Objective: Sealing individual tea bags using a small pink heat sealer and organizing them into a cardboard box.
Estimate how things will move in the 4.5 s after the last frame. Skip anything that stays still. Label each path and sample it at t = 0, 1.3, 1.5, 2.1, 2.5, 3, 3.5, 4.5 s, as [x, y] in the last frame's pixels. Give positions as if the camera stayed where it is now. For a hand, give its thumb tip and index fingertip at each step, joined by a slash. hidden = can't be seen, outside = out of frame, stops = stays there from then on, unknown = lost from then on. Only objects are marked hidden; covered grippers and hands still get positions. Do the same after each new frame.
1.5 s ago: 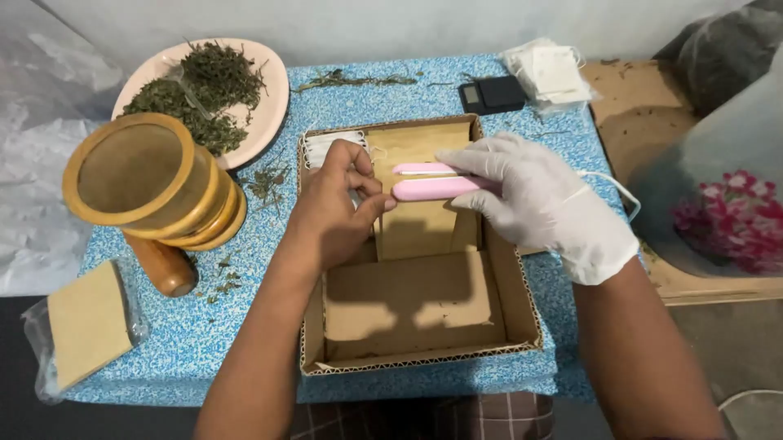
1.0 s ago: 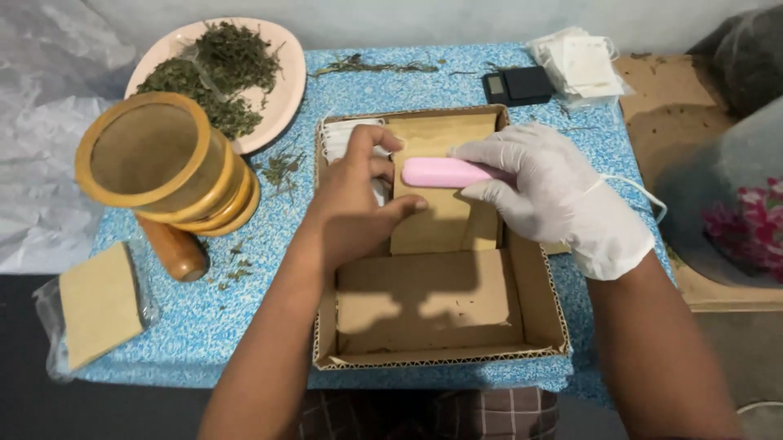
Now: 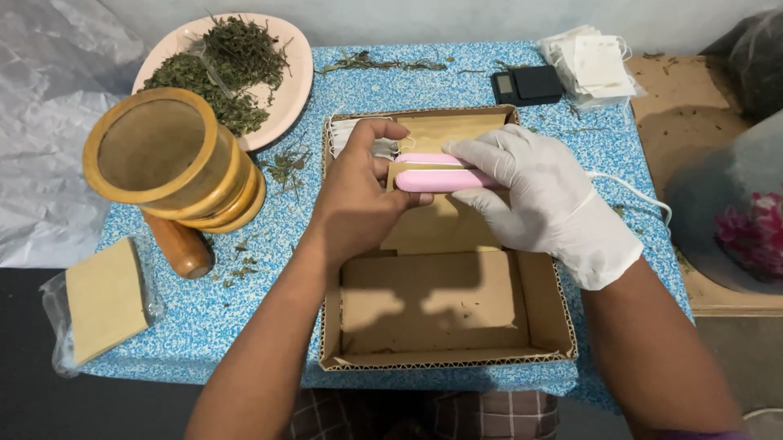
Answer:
left hand: [428, 196]/[406, 141] [435, 202]/[406, 144] [433, 207]/[407, 146] [444, 216]/[420, 147] [428, 184]/[426, 165] [426, 180]/[421, 164] [437, 211]/[433, 157] [438, 192]/[428, 170]
right hand: [458, 190]/[454, 145] [456, 192]/[451, 152] [458, 194]/[453, 152] [463, 191]/[458, 153] [458, 201]/[452, 144] [445, 176]/[464, 180] [457, 177]/[469, 186] [448, 179]/[474, 173]

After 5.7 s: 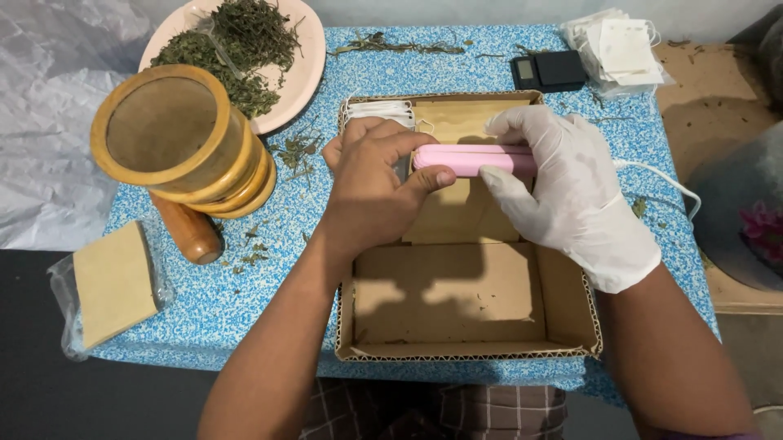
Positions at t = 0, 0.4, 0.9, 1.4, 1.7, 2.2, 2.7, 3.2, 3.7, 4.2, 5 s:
pink heat sealer: [487, 160] [481, 152] [481, 154] [485, 151] [482, 142] [480, 146] [479, 152] [477, 155] [478, 160] [469, 151] [477, 153]
left hand: [456, 172]/[443, 151] [453, 167]/[436, 139] [454, 170]/[435, 139] [451, 168]/[435, 142] [450, 155]/[433, 132] [453, 156]/[437, 134] [447, 160]/[433, 137] [453, 164]/[434, 144] [452, 172]/[436, 150] [449, 158]/[437, 145] [447, 159]/[438, 142]
right hand: [493, 173]/[496, 128] [482, 162]/[489, 116] [479, 167]/[488, 135] [475, 166]/[489, 137] [474, 157]/[489, 130] [471, 164]/[487, 137] [466, 167]/[481, 143] [470, 171]/[486, 144] [472, 178]/[487, 152] [466, 171]/[477, 145] [470, 175]/[478, 132]

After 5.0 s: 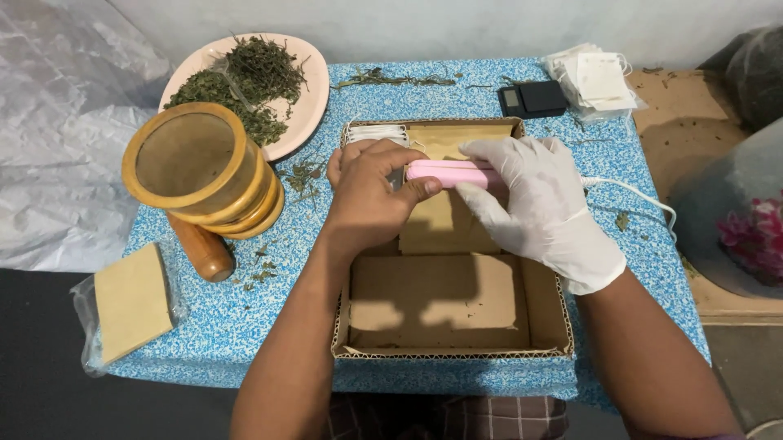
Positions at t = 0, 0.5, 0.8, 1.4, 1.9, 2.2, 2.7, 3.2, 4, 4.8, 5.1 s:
right hand: [462, 194]/[467, 156] [459, 184]/[465, 162] [460, 183]/[464, 163] [455, 193]/[460, 163] [467, 191]/[460, 164] [467, 190]/[460, 165] [459, 191]/[461, 165] [462, 189]/[462, 166] [464, 181]/[463, 163] stops

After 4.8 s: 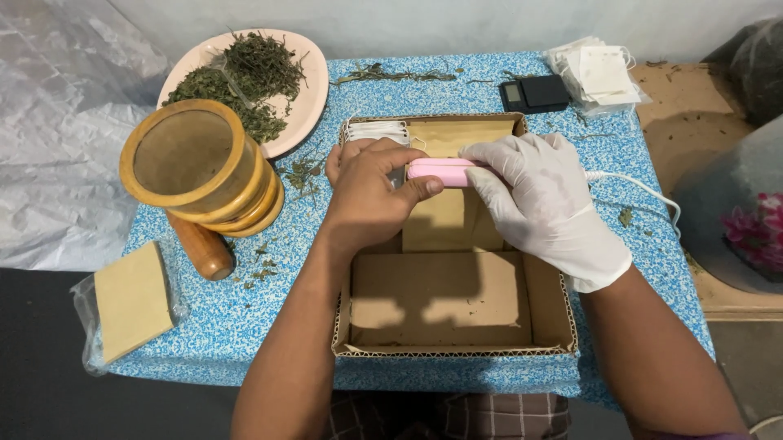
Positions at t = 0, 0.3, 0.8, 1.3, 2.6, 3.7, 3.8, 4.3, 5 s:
right hand: [469, 171]/[463, 160] [468, 174]/[462, 159] [466, 177]/[461, 161] [464, 176]/[462, 160] [458, 186]/[465, 159] [457, 189]/[469, 163] [456, 190]/[469, 163] [465, 183]/[461, 156] [464, 185]/[462, 156]

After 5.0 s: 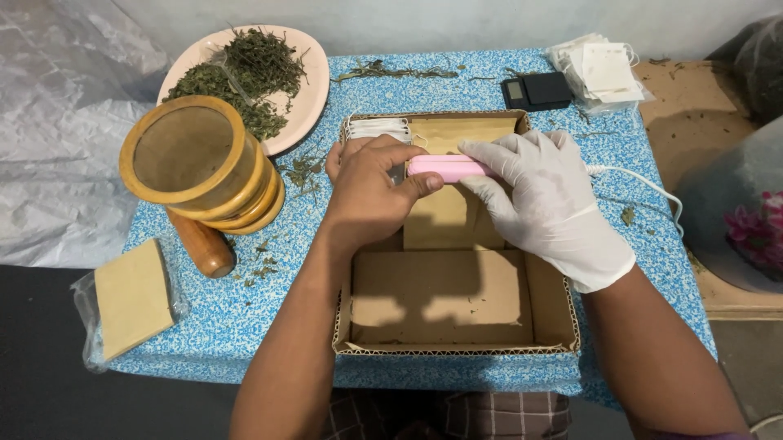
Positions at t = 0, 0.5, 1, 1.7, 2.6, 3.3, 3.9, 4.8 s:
pink heat sealer: [465, 167] [464, 169] [464, 170] [462, 173] [458, 174] [468, 168] [598, 124] [737, 233]
brown paper tea pouch: [438, 209] [438, 210] [439, 211] [438, 211] [437, 212] [440, 213] [469, 179] hidden
left hand: [444, 177]/[434, 162] [443, 176]/[431, 162] [443, 177]/[431, 163] [444, 178]/[434, 165] [443, 178]/[434, 164] [454, 185]/[430, 136] [516, 153]/[521, 85] [650, 185]/[656, 193]
right hand: [466, 183]/[464, 153] [465, 180]/[465, 155] [463, 182]/[463, 157] [462, 185]/[466, 160] [462, 187]/[466, 160] [466, 187]/[470, 147] [547, 166]/[565, 105] [650, 249]/[697, 213]

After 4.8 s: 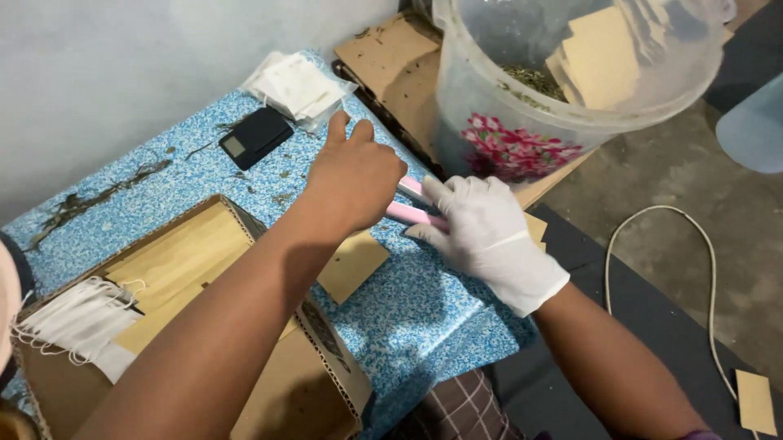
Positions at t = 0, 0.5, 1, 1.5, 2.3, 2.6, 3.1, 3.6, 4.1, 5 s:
pink heat sealer: [428, 214] [408, 215] [388, 230] [381, 282] stops
brown paper tea pouch: hidden hidden hidden hidden [154, 374] [188, 348] [206, 356] [211, 355] [210, 353] [199, 338]
left hand: [374, 185]/[386, 185] [362, 194]/[368, 174] [336, 201]/[322, 175] [159, 317]/[134, 278] [152, 388]/[128, 354] [153, 364]/[161, 342] [167, 385]/[150, 367] [171, 394]/[114, 340] [172, 400]/[140, 341] [160, 370]/[131, 328]
right hand: [413, 234]/[424, 183] [388, 235]/[415, 186] [362, 233]/[374, 181] [196, 329]/[172, 274] [113, 354]/[58, 315] [195, 327]/[145, 303] [240, 317]/[222, 313] [253, 342]/[248, 302] [262, 332]/[249, 292] [246, 325]/[223, 278]

